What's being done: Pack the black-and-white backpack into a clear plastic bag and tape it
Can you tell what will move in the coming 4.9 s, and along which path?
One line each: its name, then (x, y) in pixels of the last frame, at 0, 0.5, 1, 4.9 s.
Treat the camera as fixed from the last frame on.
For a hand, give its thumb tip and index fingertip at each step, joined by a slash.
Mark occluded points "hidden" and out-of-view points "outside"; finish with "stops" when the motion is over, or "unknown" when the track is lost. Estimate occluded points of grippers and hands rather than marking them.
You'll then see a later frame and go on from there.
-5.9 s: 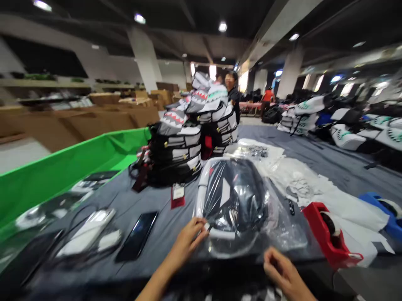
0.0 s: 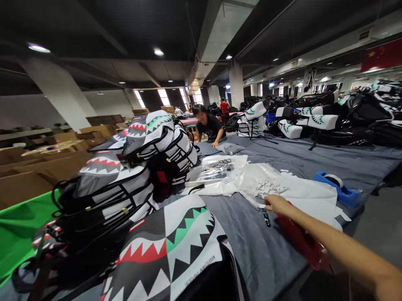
black-and-white shark-print backpack: hidden hidden (155, 297) (165, 294)
small white desiccant packet: hidden (269, 197) (267, 276) hidden
right hand: (266, 209)/(267, 208) (267, 195)/(270, 195) (270, 282)/(259, 281) (268, 218)/(260, 204)

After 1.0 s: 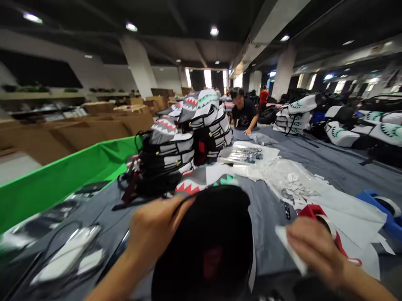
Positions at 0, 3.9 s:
left hand: (193, 198)/(186, 205) (232, 201)/(248, 224)
right hand: (292, 254)/(283, 249) (304, 206)/(295, 193)

